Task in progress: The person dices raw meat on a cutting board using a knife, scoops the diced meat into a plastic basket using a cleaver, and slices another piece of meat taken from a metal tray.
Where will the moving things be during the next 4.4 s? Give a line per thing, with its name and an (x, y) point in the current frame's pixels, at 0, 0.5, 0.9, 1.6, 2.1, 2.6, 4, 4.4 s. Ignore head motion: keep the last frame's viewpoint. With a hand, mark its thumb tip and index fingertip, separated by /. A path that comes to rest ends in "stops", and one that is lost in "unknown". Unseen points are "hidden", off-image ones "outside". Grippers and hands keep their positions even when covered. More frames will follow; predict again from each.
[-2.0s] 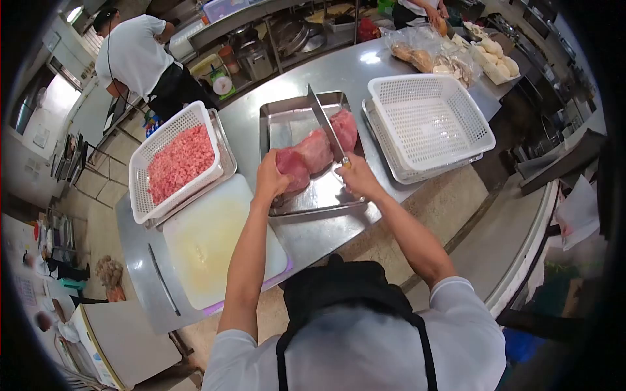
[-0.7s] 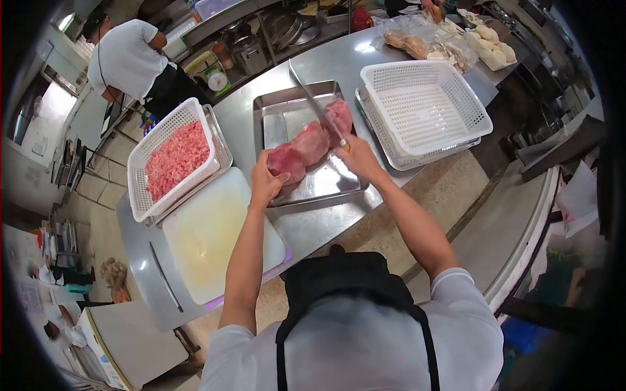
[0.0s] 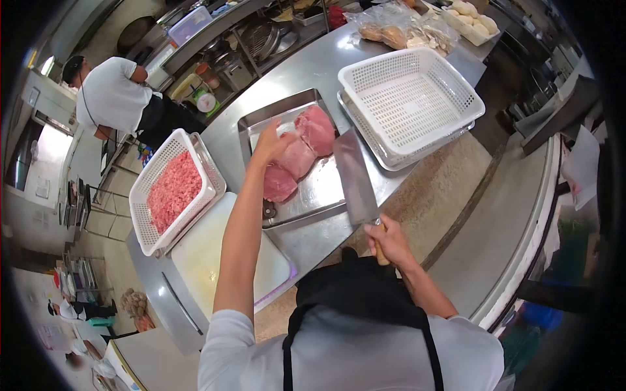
cleaver with wooden handle: (357, 182) (347, 178) (348, 178) (343, 167) (340, 167) (350, 148) (339, 190) (281, 183)
rounded chunk of raw meat: (316, 129) (319, 126) (319, 126) (312, 126) (309, 133) (286, 142) (242, 144) (235, 199)
left hand: (298, 136)/(277, 117) (321, 111)/(311, 113) (320, 117)/(305, 112) (307, 115)/(301, 115) (315, 117)/(316, 119) (231, 151)/(231, 150) (227, 153)/(240, 135) (219, 192)/(234, 172)
right hand: (366, 227)/(364, 228) (356, 217)/(354, 217) (356, 216)/(354, 215) (348, 202)/(348, 202) (344, 202)/(345, 203) (348, 211)/(351, 205) (354, 250)/(352, 242) (312, 254)/(306, 240)

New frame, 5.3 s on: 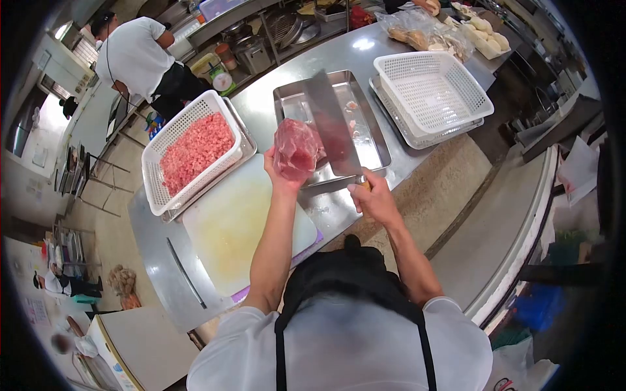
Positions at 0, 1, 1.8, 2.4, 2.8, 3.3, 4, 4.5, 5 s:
cleaver with wooden handle: (334, 128) (328, 148) (266, 218) (258, 222) (244, 227) (233, 222) (230, 228) (230, 232) (232, 225)
rounded chunk of raw meat: (295, 150) (267, 176) (216, 247) (237, 235) (240, 235) (243, 238) (243, 242) (234, 241) (234, 241)
left hand: (273, 148)/(290, 132) (246, 173)/(258, 159) (205, 239)/(196, 233) (222, 230)/(217, 223) (231, 230)/(227, 223) (230, 228)/(229, 222) (225, 231)/(222, 223) (217, 196)/(220, 195) (221, 200)/(220, 201)
right hand: (349, 187)/(345, 176) (348, 209)/(344, 195) (292, 244)/(298, 238) (284, 250)/(293, 241) (279, 254)/(286, 247) (260, 244)/(272, 242) (256, 255)/(268, 251) (251, 258)/(265, 255) (251, 247)/(258, 240)

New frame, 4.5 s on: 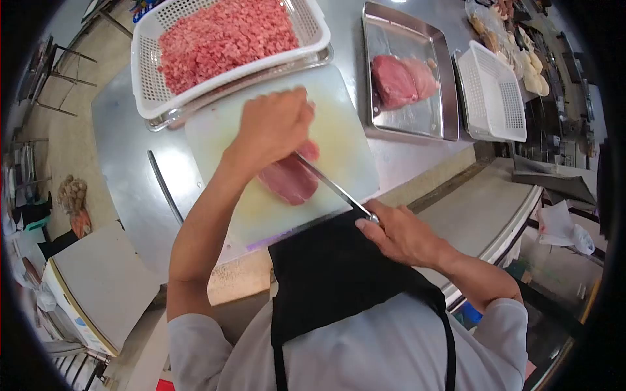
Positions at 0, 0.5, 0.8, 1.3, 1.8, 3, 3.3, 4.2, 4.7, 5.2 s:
cleaver with wooden handle: (318, 174) (293, 155) (293, 158) (296, 164) (322, 178) (304, 180) (294, 164) (289, 157) (334, 184) (309, 188)
left hand: (299, 109)/(294, 108) (278, 112)/(267, 111) (274, 115)/(265, 116) (285, 148)/(287, 145) (285, 138)/(287, 139) (285, 130)/(279, 134) (273, 115)/(267, 115) (264, 122)/(261, 119) (289, 136)/(292, 132) (314, 99)/(307, 97)
right hand: (361, 224)/(369, 218) (328, 195)/(334, 186) (328, 197)/(331, 186) (322, 193)/(330, 183) (363, 222)/(367, 209) (343, 231)/(351, 218) (325, 208)/(333, 197) (323, 193)/(327, 182) (371, 227)/(375, 214) (351, 240)/(353, 224)

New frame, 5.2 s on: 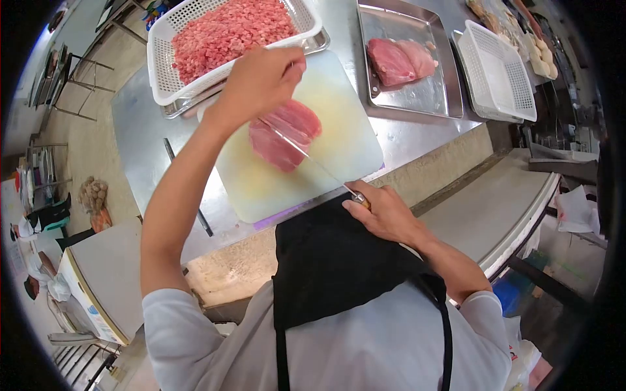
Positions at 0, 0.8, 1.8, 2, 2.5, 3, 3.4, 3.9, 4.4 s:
cleaver with wooden handle: (305, 154) (273, 132) (283, 164) (282, 162) (271, 151) (278, 142) (302, 171) (281, 172) (264, 145)
left hand: (298, 67)/(294, 69) (256, 94)/(254, 97) (269, 105)/(261, 113) (268, 107)/(261, 116) (252, 114)/(249, 110) (259, 119)/(261, 107) (279, 88)/(275, 76) (263, 115)/(261, 118) (249, 97)/(245, 99)
right hand: (348, 205)/(351, 191) (305, 174)/(313, 161) (323, 218)/(330, 201) (319, 213)/(326, 199) (301, 195)/(309, 182) (311, 177)/(315, 163) (342, 233)/(349, 215) (316, 224)/(325, 210) (295, 189)/(301, 172)

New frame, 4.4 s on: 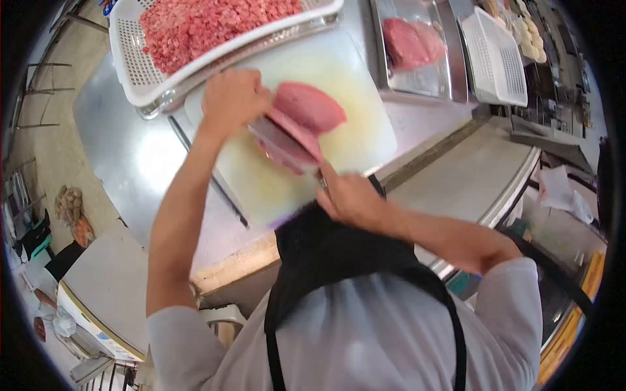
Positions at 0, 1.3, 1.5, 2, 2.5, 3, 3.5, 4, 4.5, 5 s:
cleaver with wooden handle: (282, 144) (344, 148) (316, 132) (373, 151) (390, 125) (377, 120) (365, 121) (311, 101) (302, 103) (332, 127)
rounded chunk of raw meat: (280, 156) (281, 138) (278, 138) (195, 128) (208, 120) stops
stack of raw meat slices: (310, 108) (310, 108) (310, 108) (310, 108) (309, 117) (330, 123) (331, 126) (328, 123) (323, 118) (327, 124)
left hand: (256, 85)/(249, 87) (292, 152)/(256, 131) (284, 151)/(252, 129) (254, 119)/(260, 84) (302, 126)/(314, 101) (311, 161)/(334, 132) (321, 124)/(316, 110) (318, 121)/(313, 110) (315, 122)/(308, 109) (313, 124)/(305, 111)
right hand: (322, 191)/(326, 171) (382, 193)/(381, 191) (352, 175)/(354, 169) (404, 206)/(401, 202) (405, 184)/(402, 167) (405, 166)/(398, 155) (406, 164)/(403, 157) (354, 142)/(356, 132) (346, 145)/(351, 136) (383, 177)/(388, 170)

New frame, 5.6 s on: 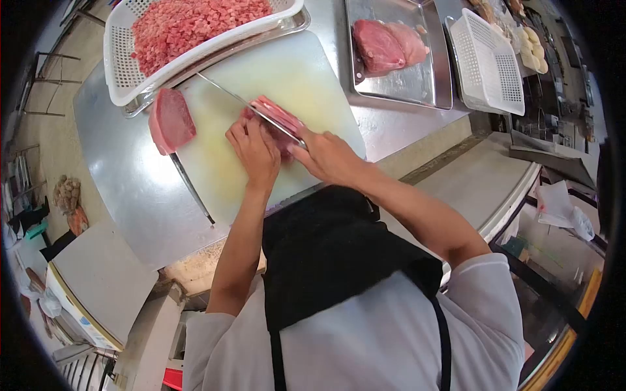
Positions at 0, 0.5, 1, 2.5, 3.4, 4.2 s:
cleaver with wooden handle: (253, 109) (263, 119) (241, 104) (257, 121) (254, 126) (243, 122)
left hand: (263, 127)/(257, 115) (262, 127)/(254, 113) (263, 133)/(255, 122) (259, 141)/(256, 131) (258, 145)/(256, 144) (254, 149)/(255, 144)
right hand: (294, 150)/(300, 136) (311, 165)/(319, 157) (284, 147)/(296, 141) (300, 167)/(313, 158) (294, 173)/(306, 166) (283, 168)/(295, 162)

